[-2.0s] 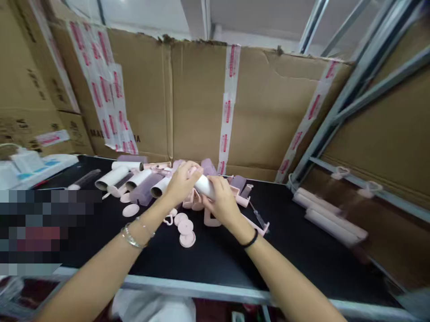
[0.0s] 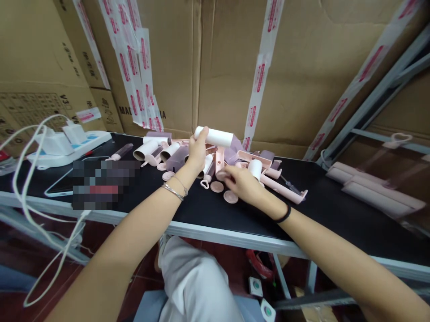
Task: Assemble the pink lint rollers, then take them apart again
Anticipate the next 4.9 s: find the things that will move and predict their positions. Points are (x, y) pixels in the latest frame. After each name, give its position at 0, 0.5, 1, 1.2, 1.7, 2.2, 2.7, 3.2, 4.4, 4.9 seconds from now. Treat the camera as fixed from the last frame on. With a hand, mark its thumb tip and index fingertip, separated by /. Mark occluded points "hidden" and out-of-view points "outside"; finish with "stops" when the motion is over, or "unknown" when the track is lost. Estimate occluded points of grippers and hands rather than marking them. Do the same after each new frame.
white lint roll: (215, 137) (236, 145) (242, 149) (240, 152) (218, 133) (219, 137) (228, 144) (219, 140) (201, 128) (209, 133)
pink roller frame: (282, 190) (282, 190) (282, 190) (282, 190) (282, 190) (286, 187) (254, 136) (233, 133) (213, 128) (220, 131)
round pink end cap: (222, 175) (255, 145) (253, 140) hidden hidden hidden hidden hidden hidden hidden
left hand: (207, 125)/(206, 131) (234, 141)/(226, 141) (248, 164)/(238, 156) (249, 158)/(240, 135) (233, 137)/(214, 114) (233, 144)/(210, 115) (238, 144)/(228, 134) (229, 128)/(227, 138) (208, 121)/(207, 134) (213, 122)/(218, 133)
right hand: (228, 176)/(223, 177) (252, 155)/(250, 137) (250, 162)/(246, 132) (260, 153)/(251, 128) (287, 167)/(287, 168) (279, 183)/(281, 181) (244, 130)/(241, 132) (228, 125)/(227, 137) (204, 128)/(205, 140) (218, 130)/(214, 138)

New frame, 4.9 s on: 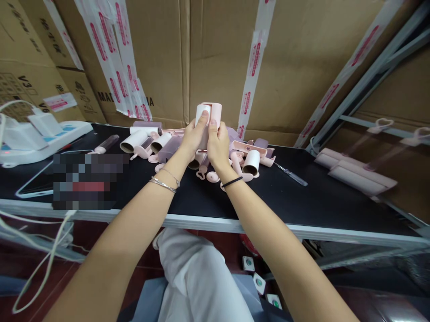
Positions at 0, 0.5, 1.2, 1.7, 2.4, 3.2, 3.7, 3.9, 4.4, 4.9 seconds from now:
pink roller frame: (215, 118) (217, 120) (210, 128) stops
left hand: (207, 109)/(212, 121) (210, 113)/(215, 123) (211, 118)/(205, 124) stops
right hand: (212, 117)/(208, 126) (216, 119)/(209, 127) (266, 132)/(262, 132) (256, 135)/(254, 136) (262, 136)/(263, 137) (254, 143)/(255, 144) (255, 136)/(251, 140) (257, 141)/(252, 142) (240, 143)/(238, 146) (223, 182)/(218, 176)

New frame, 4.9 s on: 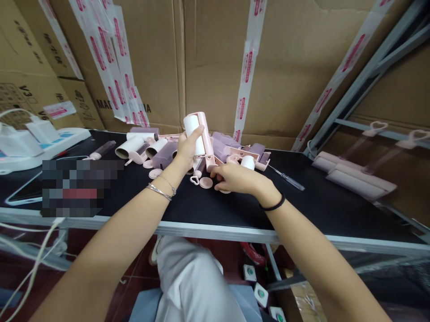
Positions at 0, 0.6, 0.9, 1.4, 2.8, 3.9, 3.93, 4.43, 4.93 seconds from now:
white lint roll: (194, 133) (177, 129) (178, 131) (178, 130) (199, 135) (231, 127) (231, 127) (218, 137) (214, 139)
pink roller frame: (205, 132) (184, 124) (185, 124) (186, 125) (210, 136) (242, 132) (242, 132) (229, 141) (225, 143)
translucent purple roller handle: hidden hidden hidden hidden (227, 146) (248, 140) (248, 140) (237, 144) (233, 147)
translucent purple roller cover: (165, 154) (165, 154) (165, 154) (165, 154) (165, 154) (165, 154) (165, 154) (172, 163) (196, 123)
left hand: (205, 125)/(200, 129) (175, 112)/(184, 118) (175, 111)/(186, 120) (178, 111)/(187, 120) (210, 126)/(205, 130) (197, 141)/(195, 137) (194, 142)/(192, 139) (183, 152)/(165, 143) (190, 117)/(191, 116)
right hand: (217, 187)/(213, 182) (239, 141)/(235, 125) (205, 171)/(192, 167) (217, 151)/(216, 143) (231, 151)/(233, 149) (242, 144)/(246, 142) (243, 144)/(247, 142) (233, 151)/(237, 147) (228, 154)/(231, 150)

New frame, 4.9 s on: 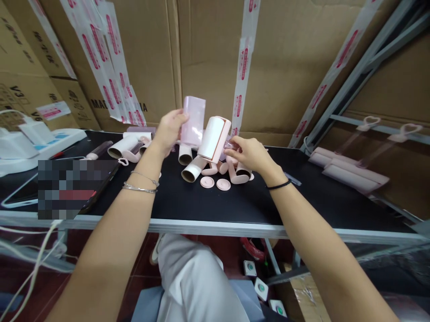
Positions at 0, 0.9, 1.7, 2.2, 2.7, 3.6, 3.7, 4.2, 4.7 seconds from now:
white lint roll: (212, 137) (212, 143) (227, 123) hidden hidden hidden hidden hidden hidden
pink roller frame: (222, 140) (223, 146) (239, 118) (298, 148) (286, 140) stops
translucent purple roller handle: (230, 145) (235, 149) (270, 109) (315, 132) (296, 124) stops
translucent purple roller cover: (193, 121) (208, 141) (228, 123) (294, 154) (285, 146) stops
pink roller frame: hidden hidden hidden (242, 152) (242, 152) (241, 151) (240, 151) (237, 155) (232, 147)
left hand: (186, 115)/(188, 114) (208, 127)/(207, 128) (220, 130)/(210, 117) (214, 134)/(207, 123) (212, 135)/(206, 126) (211, 141)/(211, 133) (212, 141)/(212, 134) (211, 141)/(211, 134) (202, 136)/(202, 127)
right hand: (226, 151)/(229, 148) (227, 154)/(230, 154) (231, 128)/(236, 120) (294, 157)/(312, 152) (282, 154)/(286, 147) unknown

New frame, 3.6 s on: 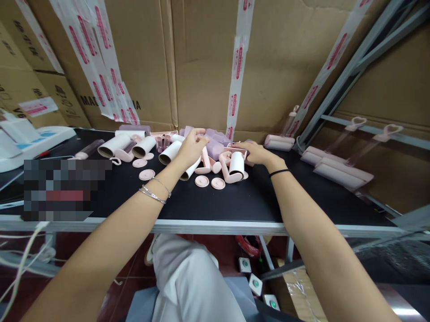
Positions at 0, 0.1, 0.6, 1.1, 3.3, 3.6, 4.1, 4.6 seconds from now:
white lint roll: (236, 164) (236, 164) (236, 164) (236, 164) (231, 162) (228, 164) stops
pink roller frame: (235, 150) (235, 150) (231, 154) (226, 146) hidden hidden hidden hidden
left hand: (205, 140)/(206, 132) (206, 140)/(206, 133) (206, 140)/(205, 133) (197, 135)/(196, 126) (223, 167)/(227, 150) (222, 171)/(226, 154) (220, 172)/(226, 155) (221, 170)/(225, 151)

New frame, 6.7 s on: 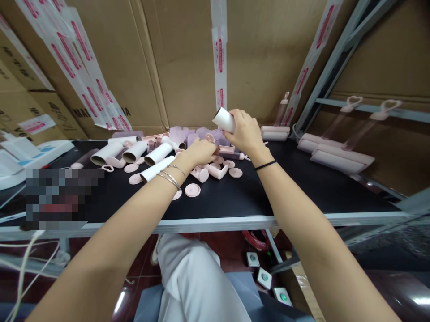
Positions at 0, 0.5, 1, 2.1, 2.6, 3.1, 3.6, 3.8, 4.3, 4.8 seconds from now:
white lint roll: (225, 121) (221, 123) (202, 138) (199, 142) (187, 135) (186, 134) (190, 136) (192, 136) (194, 142) (191, 141)
round pink end cap: (210, 140) (208, 135) (189, 133) hidden hidden hidden hidden hidden hidden hidden
round pink end cap: (229, 164) (229, 164) hidden hidden (225, 163) (219, 151) (211, 133) (212, 134) (210, 143) (205, 143)
left hand: (217, 156)/(214, 157) (208, 139)/(210, 137) (184, 124)/(193, 126) (200, 138)/(193, 123) (181, 127)/(170, 126) (181, 129)/(176, 129) (181, 128)/(183, 127) (182, 129)/(185, 128) (182, 131)/(184, 131) (178, 127)/(177, 129)
right hand: (225, 131)/(227, 115) (222, 133)/(223, 120) (204, 148)/(202, 136) (199, 151)/(198, 136) (221, 168)/(229, 169) (223, 151)/(219, 153) (208, 132)/(212, 128) (209, 134)/(211, 131) (208, 146)/(203, 137) (202, 144)/(203, 139)

